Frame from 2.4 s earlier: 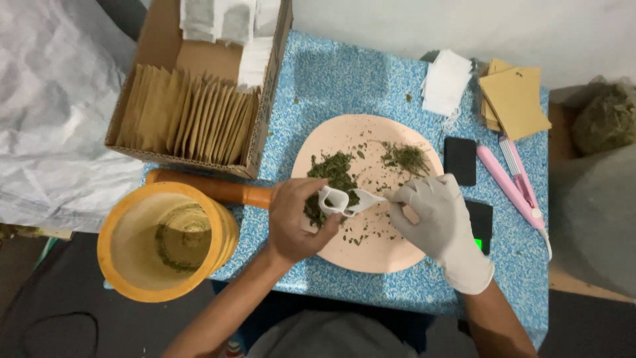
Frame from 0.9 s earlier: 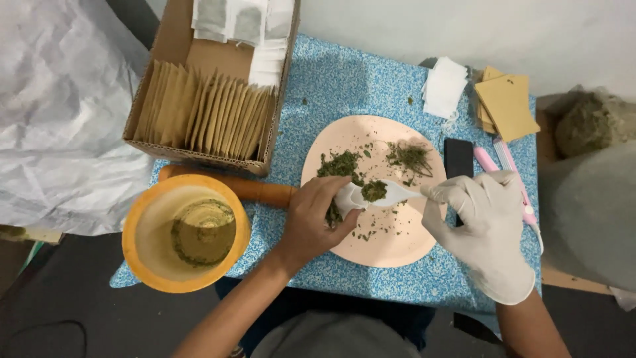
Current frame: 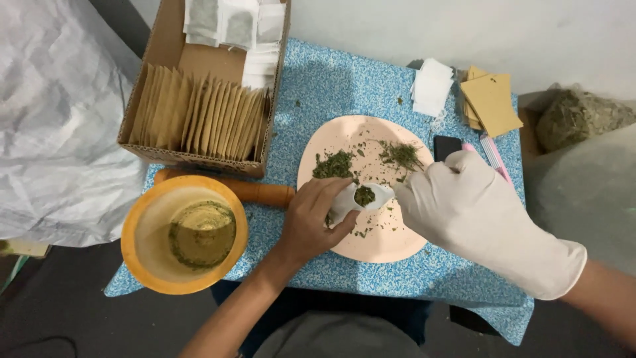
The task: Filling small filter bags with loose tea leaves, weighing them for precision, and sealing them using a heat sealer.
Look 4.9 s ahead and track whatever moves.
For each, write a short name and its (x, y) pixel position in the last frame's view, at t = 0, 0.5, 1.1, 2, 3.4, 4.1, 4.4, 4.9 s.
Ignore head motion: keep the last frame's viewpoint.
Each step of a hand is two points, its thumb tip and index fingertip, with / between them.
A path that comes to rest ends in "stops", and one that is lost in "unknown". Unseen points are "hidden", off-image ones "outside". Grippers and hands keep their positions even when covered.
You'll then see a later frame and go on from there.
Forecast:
small white filter bag: (345, 203) (348, 204) (344, 202) (347, 189) stops
white plastic spoon: (379, 195) (365, 198) (372, 193) (369, 186) (375, 184) (375, 183) (376, 186) (373, 201)
left hand: (357, 209)/(351, 181) (362, 214)/(354, 185) (356, 208)/(351, 181) (350, 196)/(344, 169) (351, 198)/(343, 174) stops
right hand: (460, 150)/(439, 205) (412, 181)/(415, 207) (453, 183)/(435, 212) (392, 184)/(389, 186) (396, 182)/(395, 185) (393, 181)/(392, 183) (393, 183)/(391, 185) (392, 196)/(395, 198)

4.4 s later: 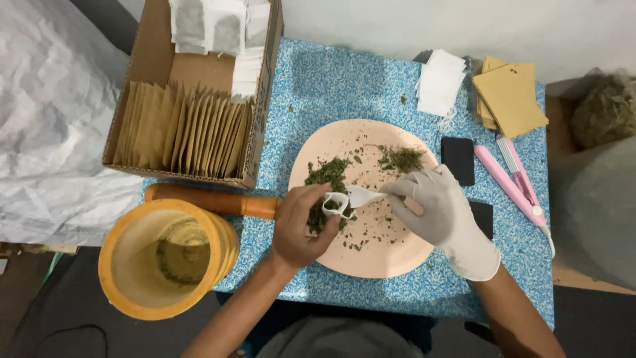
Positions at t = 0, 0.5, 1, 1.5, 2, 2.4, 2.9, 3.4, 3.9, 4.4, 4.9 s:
white plastic spoon: (370, 196) (366, 212) (363, 219) (365, 215) (364, 217) (366, 214) (365, 216) (368, 209) (398, 188) (366, 202) (359, 208)
right hand: (388, 193)/(387, 195) (386, 208)/(389, 209) (385, 213)/(387, 215) (388, 209)/(390, 211) (384, 213)/(388, 213) (389, 209)/(393, 212) (385, 213)/(389, 214) (391, 205)/(391, 204) (429, 183)/(429, 187) (406, 191)/(395, 191) (403, 180)/(416, 211)

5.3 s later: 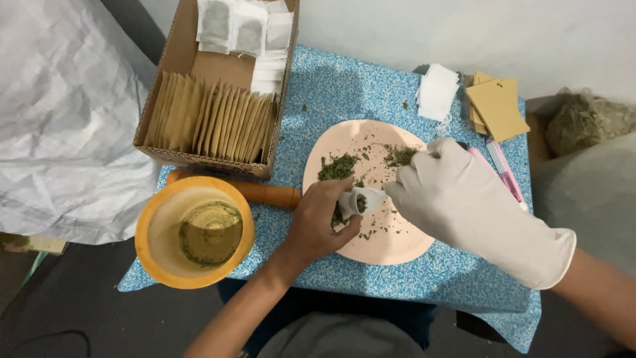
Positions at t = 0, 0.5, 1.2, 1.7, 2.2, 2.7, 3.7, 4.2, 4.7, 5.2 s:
white plastic spoon: (372, 198) (367, 203) (368, 202) (366, 201) (390, 154) (365, 171) (376, 175) (376, 181) (376, 180) (381, 183)
left hand: (358, 215)/(353, 181) (361, 219)/(354, 185) (366, 223)/(356, 189) (363, 223)/(358, 184) (362, 206)/(353, 174) (358, 201)/(349, 175) (364, 206)/(340, 173) (359, 212)/(346, 179) (347, 217)/(332, 181) (348, 215)/(333, 183)
right hand: (420, 169)/(422, 201) (413, 170)/(419, 206) (418, 167)/(421, 204) (415, 174)/(427, 213) (418, 157)/(417, 153) (386, 175)/(383, 172) (396, 174)/(394, 177) (397, 178)/(400, 184) (397, 180)/(401, 184) (412, 180)/(414, 182)

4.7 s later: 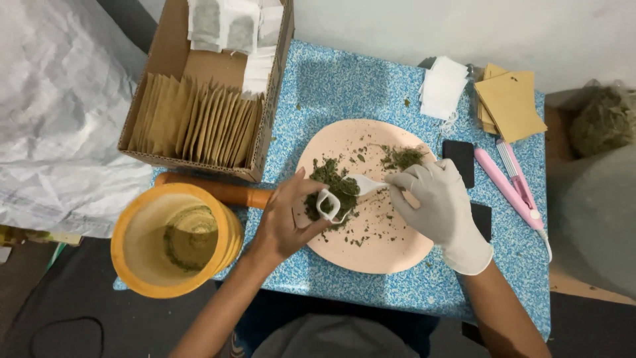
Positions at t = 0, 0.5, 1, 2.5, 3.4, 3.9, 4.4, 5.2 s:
small white filter bag: (328, 205) (328, 206) (321, 205) (319, 208) (316, 212) (314, 215) (319, 211) (319, 210)
white plastic spoon: (369, 185) (371, 189) (356, 203) (328, 205) (323, 213) (320, 214) (327, 208) (347, 205)
left hand: (336, 224)/(322, 185) (338, 221)/(322, 188) (334, 218)/(313, 174) (333, 226)/(317, 181) (331, 228)/(326, 192) (332, 232)/(325, 193) (332, 227)/(327, 189) (331, 222)/(328, 189)
right hand: (390, 185)/(395, 189) (404, 186)/(406, 189) (393, 199)/(399, 203) (365, 180)/(379, 203) (380, 175)/(378, 208) (397, 171)/(380, 212) (373, 189)/(387, 206) (407, 186)/(412, 218)

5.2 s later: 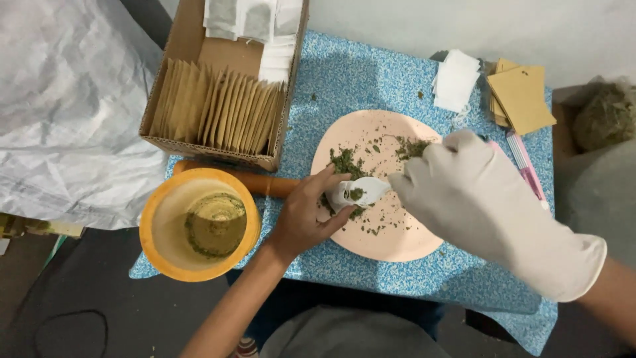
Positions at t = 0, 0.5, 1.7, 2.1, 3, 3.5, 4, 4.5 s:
small white filter bag: (341, 195) (342, 192) (317, 183) (319, 185) (321, 185) (324, 184) (350, 193) (348, 193)
white plastic spoon: (373, 189) (363, 185) (339, 211) (343, 194) (341, 200) (365, 229) (388, 223) (395, 223)
left hand: (353, 207)/(349, 174) (350, 205)/(345, 172) (319, 195)/(287, 160) (321, 197)/(296, 163) (325, 198)/(291, 162) (324, 195)/(295, 161) (350, 206)/(339, 163) (349, 207)/(334, 165)
right hand: (434, 170)/(439, 201) (409, 192)/(427, 208) (368, 233)/(355, 218) (374, 215)/(359, 197) (369, 220)/(355, 201) (406, 251)/(386, 234) (434, 247)/(411, 228) (430, 235)/(416, 224)

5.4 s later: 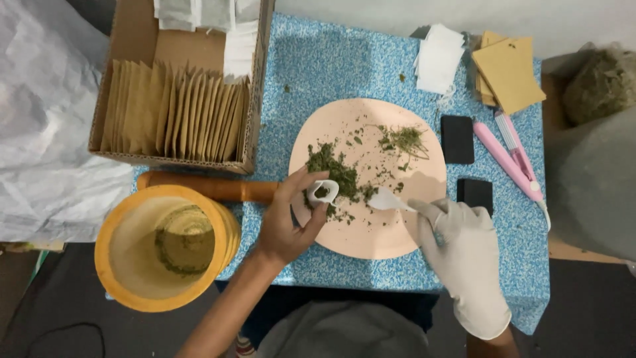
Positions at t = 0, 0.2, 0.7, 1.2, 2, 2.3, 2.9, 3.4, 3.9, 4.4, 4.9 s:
white plastic spoon: (390, 202) (368, 198) (365, 196) (386, 187) (355, 192) (347, 195) (367, 168) (373, 171) (361, 171) (365, 166) (366, 167)
left hand: (322, 205)/(308, 166) (330, 204)/(312, 165) (330, 205)/(316, 168) (331, 210)/(307, 163) (331, 211)/(306, 163) (333, 211)/(307, 167) (324, 208)/(296, 163) (337, 206)/(311, 164) (335, 201)/(309, 162) stops
right hand: (425, 212)/(414, 204) (405, 208)/(392, 207) (397, 207)/(389, 204) (430, 193)/(411, 188) (418, 179)/(416, 200) (407, 191)/(401, 198) (453, 133)/(456, 173) (407, 166)/(396, 171) (390, 166)/(380, 165) (396, 165)/(386, 163) (394, 162)/(388, 165)

